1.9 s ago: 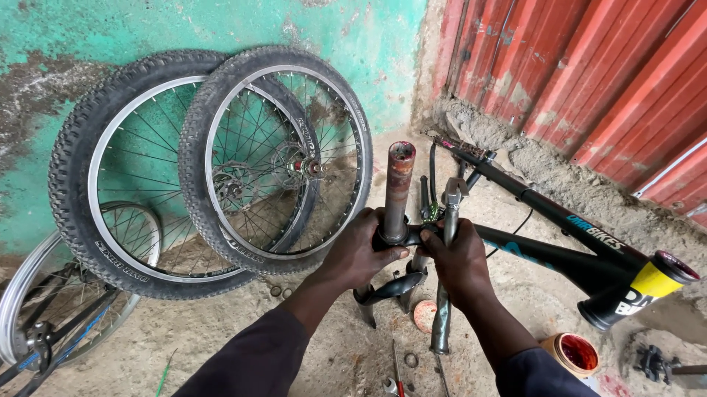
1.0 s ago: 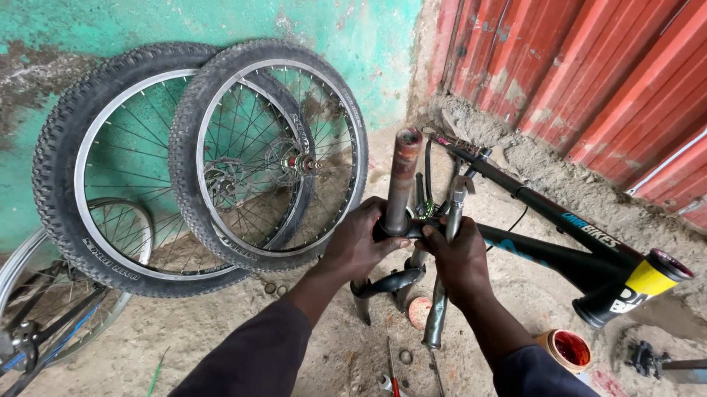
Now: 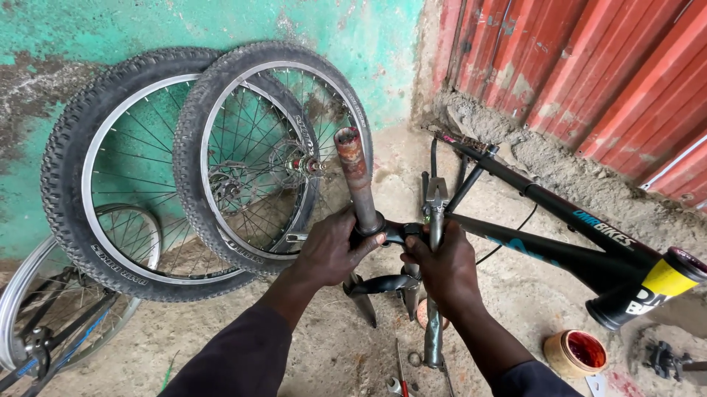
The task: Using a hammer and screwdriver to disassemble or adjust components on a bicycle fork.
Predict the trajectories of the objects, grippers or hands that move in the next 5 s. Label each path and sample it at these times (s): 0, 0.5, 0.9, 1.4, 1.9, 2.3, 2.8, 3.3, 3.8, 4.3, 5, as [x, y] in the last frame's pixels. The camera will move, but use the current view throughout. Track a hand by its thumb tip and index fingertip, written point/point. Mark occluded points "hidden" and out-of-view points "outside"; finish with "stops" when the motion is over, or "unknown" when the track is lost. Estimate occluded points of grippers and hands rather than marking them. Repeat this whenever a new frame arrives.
black bicycle suspension fork: [378, 230] [377, 230] [380, 239] [388, 249] [393, 254] [391, 252] [392, 254] [402, 257] [409, 255] [409, 255] [416, 252]
steel claw hammer: [435, 259] [435, 259] [442, 260] [443, 270] [449, 281] [447, 281] [448, 283] [454, 284] [464, 277] [465, 275] [475, 274]
metal socket tool with flat handle: [298, 237] [299, 236] [304, 237] [316, 231] [325, 231] [325, 228] [325, 232] [328, 244] [332, 246] [333, 249] [339, 258]
left hand: [383, 237]/[369, 227] [385, 233]/[370, 227] [388, 251]/[374, 235] [391, 262]/[379, 247] [398, 269]/[384, 253] [397, 265]/[383, 255] [398, 269]/[385, 256] [412, 271]/[409, 239] [420, 265]/[410, 242] [420, 268]/[410, 237] [422, 263]/[422, 228]
right hand: [410, 240]/[426, 234] [412, 238]/[427, 232] [412, 234]/[426, 234] [404, 247]/[419, 247] [406, 254]/[423, 254] [406, 255]/[427, 253] [406, 255]/[428, 256] [417, 256]/[432, 253] [428, 248]/[444, 244] [433, 248]/[437, 243] [436, 257]/[449, 239]

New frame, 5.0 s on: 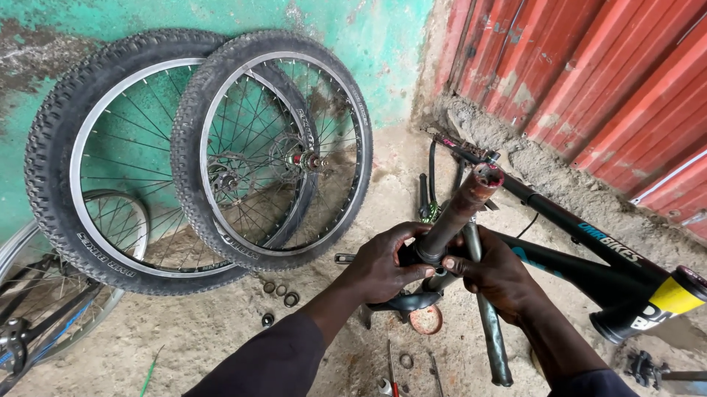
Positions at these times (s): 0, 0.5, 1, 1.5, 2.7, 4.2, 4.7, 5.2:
black bicycle suspension fork: [423, 256] [420, 256] [411, 255] [407, 250] [382, 231] [417, 230] [420, 244] [431, 246]
steel claw hammer: [483, 281] [475, 278] [464, 277] [459, 278] [426, 269] [471, 237] [518, 225] [609, 216]
metal socket tool with flat handle: [345, 259] [344, 256] [338, 256] [331, 253] [380, 169] [401, 183] [447, 175] [519, 150]
left hand: [430, 268]/[431, 231] [426, 269]/[428, 231] [417, 265]/[421, 228] [420, 269]/[416, 236] [360, 172]/[370, 187] [345, 155]/[380, 130] [443, 225]/[454, 156] [426, 200]/[451, 195]
right hand: [443, 262]/[457, 244] [436, 261]/[463, 250] [424, 259]/[453, 249] [430, 248]/[443, 245] [414, 243]/[425, 235] [393, 238]/[443, 183] [495, 183]/[530, 174] [619, 141]/[667, 149]

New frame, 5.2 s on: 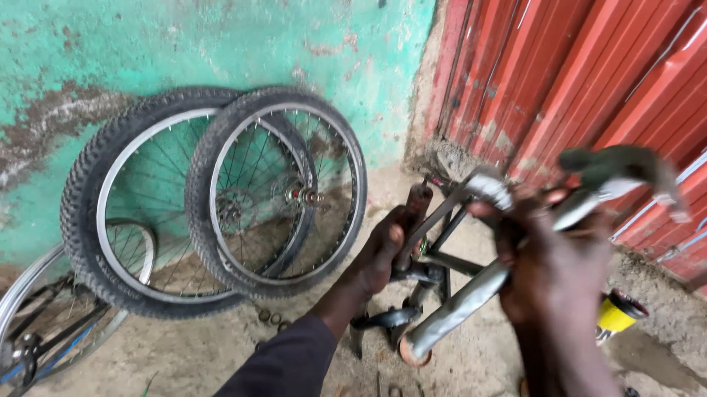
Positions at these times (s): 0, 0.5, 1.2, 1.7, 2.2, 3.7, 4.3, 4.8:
black bicycle suspension fork: [403, 270] [369, 264] [378, 273] [375, 265] [375, 266] [375, 271] [379, 271] [373, 268]
steel claw hammer: [530, 245] [522, 250] [467, 255] [478, 257] [484, 254] [549, 259] [506, 279] [650, 230]
metal socket tool with flat handle: [464, 193] [461, 202] [418, 214] [432, 213] [438, 208] [434, 202] stops
left hand: [396, 231]/[422, 228] [362, 204]/[368, 223] [396, 214]/[411, 215] [397, 211]/[402, 216] [409, 224]/[410, 213] [418, 231]/[412, 211] stops
right hand: [531, 189]/[565, 195] [517, 203]/[549, 209] [460, 218]/[484, 213] [481, 209]/[499, 216] [487, 213]/[505, 214] [555, 208]/[532, 202] [505, 223]/[487, 220] [679, 149]/[606, 155]

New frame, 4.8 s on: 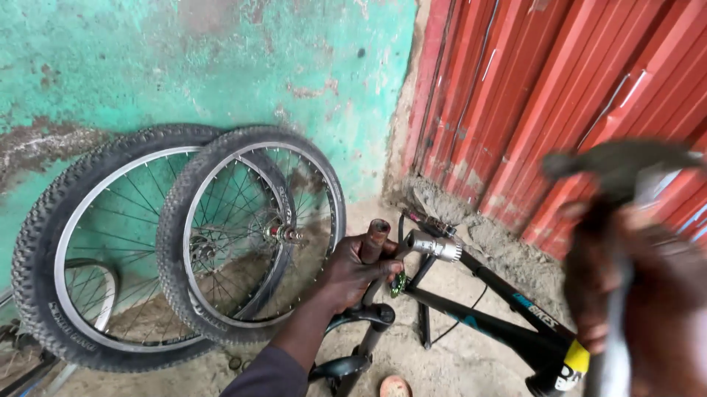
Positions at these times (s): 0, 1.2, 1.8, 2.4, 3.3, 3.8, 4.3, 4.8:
black bicycle suspension fork: [359, 312] [364, 323] [364, 316] [371, 325] [353, 309] [360, 316] [355, 317] [354, 323]
steel claw hammer: [613, 281] [476, 307] [504, 326] [477, 354] hidden hidden hidden hidden
metal socket tool with flat handle: [414, 244] [422, 258] [456, 295] [432, 321] hidden hidden hidden hidden
left hand: [398, 271]/[393, 253] [408, 289]/[406, 265] [363, 333]/[370, 306] [372, 336]/[376, 309] [366, 318]/[365, 296] [366, 334]/[356, 309] [371, 334]/[364, 335] [369, 333]/[372, 328]
right hand: [629, 210]/[569, 212] [448, 280]/[456, 263] [479, 284]/[479, 272] [454, 303]/[455, 300] unknown

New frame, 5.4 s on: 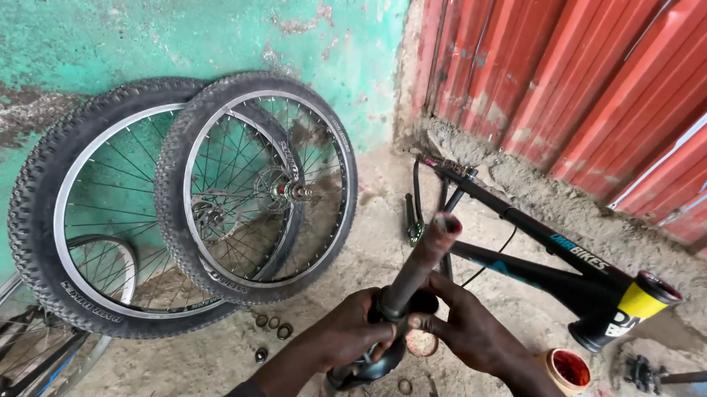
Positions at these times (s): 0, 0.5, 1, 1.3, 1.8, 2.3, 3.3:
black bicycle suspension fork: [389, 309] [392, 334] [386, 353] [389, 355] [375, 353] [369, 334] [353, 319]
left hand: [396, 335]/[403, 321] [390, 369]/[386, 330] [381, 389]/[371, 344] [384, 393]/[373, 343] [371, 391]/[362, 334] [378, 355]/[381, 305] [356, 344]/[369, 307]
right hand: [412, 327]/[406, 298] [411, 353]/[401, 321] [398, 374]/[386, 335] [399, 380]/[388, 341] [398, 372]/[380, 333] [392, 338]/[381, 308] [369, 343]/[370, 314]

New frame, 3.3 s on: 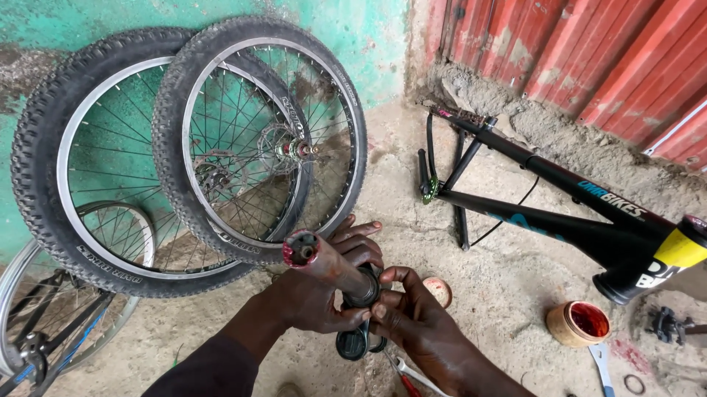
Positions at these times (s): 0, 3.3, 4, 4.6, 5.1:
black bicycle suspension fork: [360, 287] [379, 286] [377, 250] [386, 259] [412, 257]
left hand: [363, 313]/[376, 275] [381, 200]/[416, 246] [398, 211]/[423, 235] [343, 202]/[360, 209] [356, 200]/[360, 233]
right hand: [377, 311]/[379, 281] [402, 310]/[344, 307] [380, 259]/[365, 230] [420, 275]/[354, 282] [456, 265]/[408, 256]

